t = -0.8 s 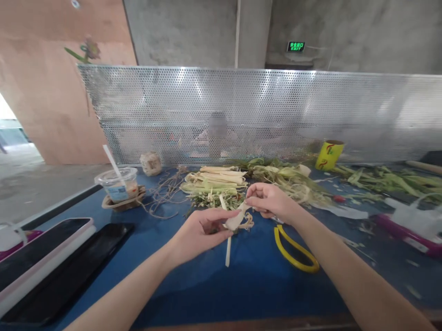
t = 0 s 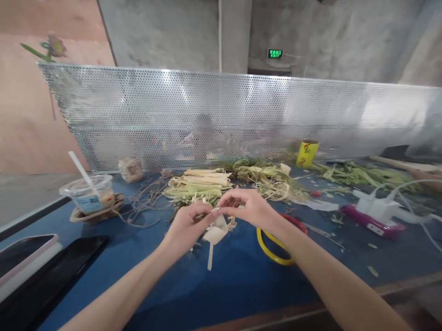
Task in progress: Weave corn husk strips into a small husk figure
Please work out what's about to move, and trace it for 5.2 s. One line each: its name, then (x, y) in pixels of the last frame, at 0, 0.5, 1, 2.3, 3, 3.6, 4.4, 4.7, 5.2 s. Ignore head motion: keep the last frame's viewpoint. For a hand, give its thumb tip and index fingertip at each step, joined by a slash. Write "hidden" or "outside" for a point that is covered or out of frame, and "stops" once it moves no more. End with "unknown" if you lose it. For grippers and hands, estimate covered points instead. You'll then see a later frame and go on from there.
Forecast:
left hand: (220, 211)/(220, 222) (218, 216)/(219, 226) (216, 219)/(214, 232) (214, 218)/(218, 223) (213, 219)/(214, 230) (211, 221)/(208, 225) (211, 219)/(208, 223) (211, 222)/(208, 223) (213, 217)/(217, 219)
right hand: (220, 211)/(218, 209) (217, 214)/(211, 214) (218, 216)/(210, 216) (217, 217)/(212, 216) (218, 218)/(212, 221) (214, 220)/(211, 222) (212, 218)/(208, 218) (211, 221)/(208, 221) (215, 216)/(212, 208)

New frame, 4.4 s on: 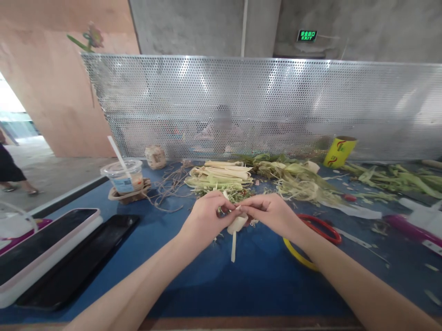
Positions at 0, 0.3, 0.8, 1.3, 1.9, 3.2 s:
wide pale corn husk strip: (238, 220) (238, 220) (240, 216) (239, 217) (240, 214) (239, 208)
left hand: (239, 211)/(235, 214) (238, 213)/(234, 214) (241, 208)/(243, 211) (238, 210)/(238, 210) (238, 209)/(243, 204) (236, 205)/(240, 202)
right hand: (240, 209)/(234, 209) (239, 213)/(235, 212) (243, 208)/(239, 199) (241, 209)/(241, 206) (243, 206)/(241, 204) (255, 204)/(249, 195)

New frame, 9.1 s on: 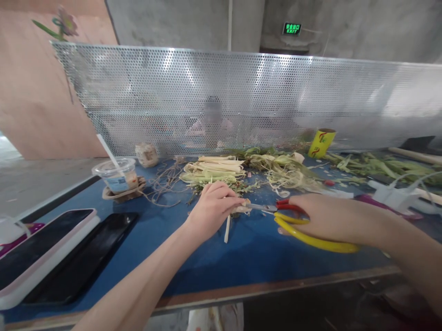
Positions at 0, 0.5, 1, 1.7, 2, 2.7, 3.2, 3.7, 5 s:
red and yellow scissors: (296, 221) (295, 220) (295, 219) (291, 222) (302, 220) (311, 227) stops
wide pale corn husk strip: (242, 206) (242, 206) (242, 206) (241, 197) (236, 192) (233, 193) (228, 195) (229, 200) (211, 190)
small pale husk offcut: hidden hidden hidden (229, 242) (229, 242) (229, 242) (229, 242) (229, 242) (233, 213)
left hand: (241, 204)/(246, 204) (240, 204)/(246, 202) (239, 203)/(244, 201) (238, 197)/(241, 196) (236, 191)/(237, 192) (238, 195)/(231, 183) (236, 196)/(232, 187) (238, 203)/(240, 196) (214, 193)/(211, 191)

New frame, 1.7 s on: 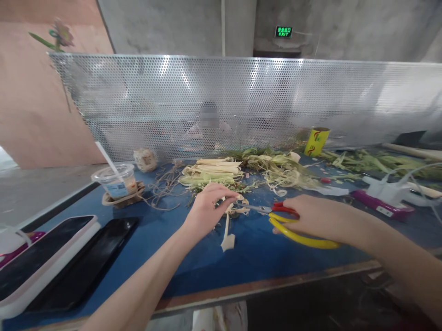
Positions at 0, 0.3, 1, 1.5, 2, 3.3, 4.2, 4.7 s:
red and yellow scissors: (287, 220) (299, 218) (306, 223) stops
wide pale corn husk strip: (238, 198) (234, 193) (231, 194) (226, 196) (227, 201) (210, 192) (259, 212) (237, 199)
knotted corn husk figure: (232, 212) (232, 212) (232, 212) (232, 212) (232, 212) (232, 212) (232, 212) (236, 189)
small pale husk offcut: (229, 242) (229, 242) (229, 242) (229, 242) (229, 242) (231, 214) hidden hidden
left hand: (236, 198)/(239, 197) (234, 192)/(235, 192) (236, 195)/(228, 184) (233, 197)/(230, 189) (236, 204)/(238, 197) (213, 195)/(209, 193) (259, 222)/(257, 218) (239, 199)/(237, 193)
right hand: (278, 221)/(289, 221) (291, 218)/(303, 220) (235, 192)/(228, 194) (230, 195)/(226, 196) (232, 200)/(228, 198) (235, 220)/(238, 215) (247, 169)/(248, 171) (256, 183)/(248, 177)

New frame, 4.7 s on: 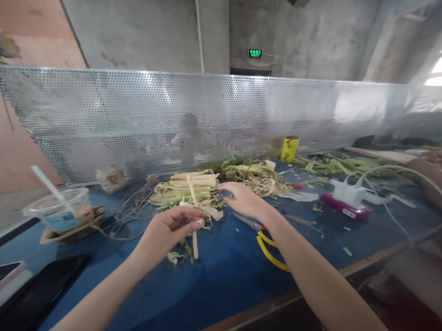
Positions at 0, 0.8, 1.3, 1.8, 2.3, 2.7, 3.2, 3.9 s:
wide pale corn husk strip: (201, 222) (197, 236) (194, 231) (191, 227) (187, 222) (195, 232) (193, 228) (191, 223)
knotted corn husk figure: (203, 209) (193, 216) (191, 218) (194, 215) (198, 208) (200, 209) (197, 213) (188, 225)
left hand: (202, 223)/(202, 215) (193, 239)/(200, 235) (193, 234)/(202, 230) (192, 233)/(197, 229) (181, 225)/(185, 221) (190, 235)/(197, 229) (193, 241)/(202, 236) (188, 225)/(188, 220)
right hand: (226, 199)/(218, 193) (206, 222)/(190, 212) (194, 222)/(189, 214) (191, 225)/(195, 211) (200, 213)/(202, 213) (203, 214)/(210, 197) (201, 228)/(199, 224) (194, 230)/(195, 224)

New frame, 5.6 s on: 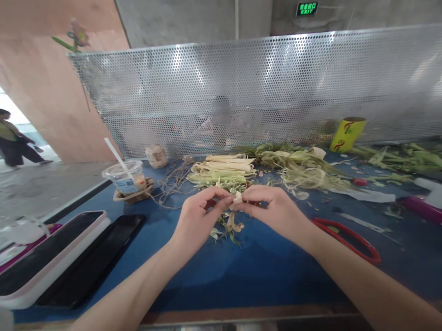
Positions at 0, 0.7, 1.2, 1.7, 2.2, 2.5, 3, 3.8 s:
wide pale corn husk strip: (238, 198) (242, 194) (243, 201) (244, 202) (244, 202) (242, 199) (240, 201) (245, 206)
knotted corn husk figure: (233, 217) (237, 219) (247, 225) (251, 228) (255, 230) (251, 226) (244, 222) (257, 234)
left hand: (230, 198)/(231, 202) (236, 205)/(236, 201) (239, 210)/(239, 209) (241, 203)/(240, 209) (247, 211)/(246, 204) (244, 212)/(241, 202) (241, 207)/(232, 199) (248, 214)/(238, 197)
right hand: (237, 204)/(238, 214) (242, 198)/(238, 206) (241, 201)/(240, 199) (241, 197)/(238, 195) (243, 203)/(248, 187) (242, 200)/(246, 188) (242, 206)/(238, 197) (242, 202)/(238, 202)

